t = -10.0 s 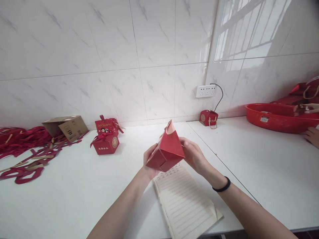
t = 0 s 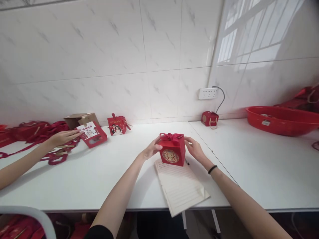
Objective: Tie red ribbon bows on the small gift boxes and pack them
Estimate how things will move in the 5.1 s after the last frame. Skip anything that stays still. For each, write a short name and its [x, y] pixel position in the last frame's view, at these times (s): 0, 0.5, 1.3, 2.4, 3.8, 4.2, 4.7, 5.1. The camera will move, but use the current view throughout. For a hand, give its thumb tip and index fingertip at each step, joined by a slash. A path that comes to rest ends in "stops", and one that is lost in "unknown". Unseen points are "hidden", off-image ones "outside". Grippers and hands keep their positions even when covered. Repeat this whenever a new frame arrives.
red gift box with ribbon bow and gold emblem: [172, 150] [165, 158] [168, 149] [171, 151] [170, 147] stops
right hand: [183, 141]/[180, 141] [177, 161]/[166, 146] [170, 156]/[176, 135] [177, 143]/[181, 144] [183, 135]/[184, 142] [165, 170]/[168, 173] [161, 164]/[165, 172] [168, 165]/[172, 176]

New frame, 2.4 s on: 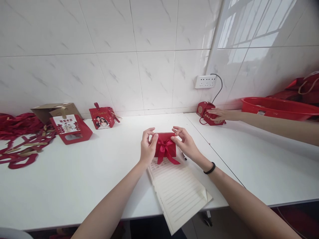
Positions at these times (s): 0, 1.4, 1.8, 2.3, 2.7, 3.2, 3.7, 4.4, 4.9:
left hand: [157, 134]/[156, 137] [163, 139]/[163, 141] stops
right hand: [172, 137]/[176, 137] [180, 128]/[180, 136] [158, 170]/[162, 173] [153, 164]/[158, 171] [162, 165]/[167, 176] [172, 156]/[179, 157] [174, 156]/[178, 156] [178, 158]/[183, 158] [174, 139]/[177, 141]

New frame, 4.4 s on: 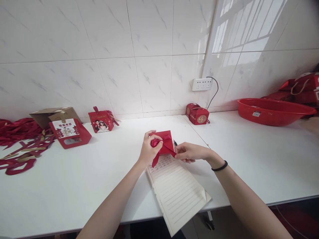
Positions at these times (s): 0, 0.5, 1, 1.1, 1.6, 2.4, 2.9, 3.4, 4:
left hand: [161, 141]/[162, 141] [162, 141]/[162, 142] [157, 138]/[155, 141] [156, 138]/[155, 141] [154, 137]/[153, 142] [155, 137]/[153, 142] [154, 137]/[153, 142] [154, 135]/[153, 140] [158, 137]/[157, 138]
right hand: [177, 159]/[182, 159] [173, 141]/[176, 143] [170, 136]/[174, 141] [171, 136]/[175, 140] [171, 136]/[173, 137] [175, 136]/[178, 140] [175, 135]/[179, 140] [168, 147]/[172, 128] [167, 151]/[172, 126]

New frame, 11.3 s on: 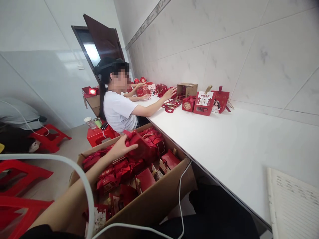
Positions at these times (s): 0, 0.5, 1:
red gift box with ribbon bow and gold emblem: [138, 145] [145, 151] hidden
left hand: [138, 145]/[138, 137] [139, 154]/[138, 143] [210, 177]/[224, 173]

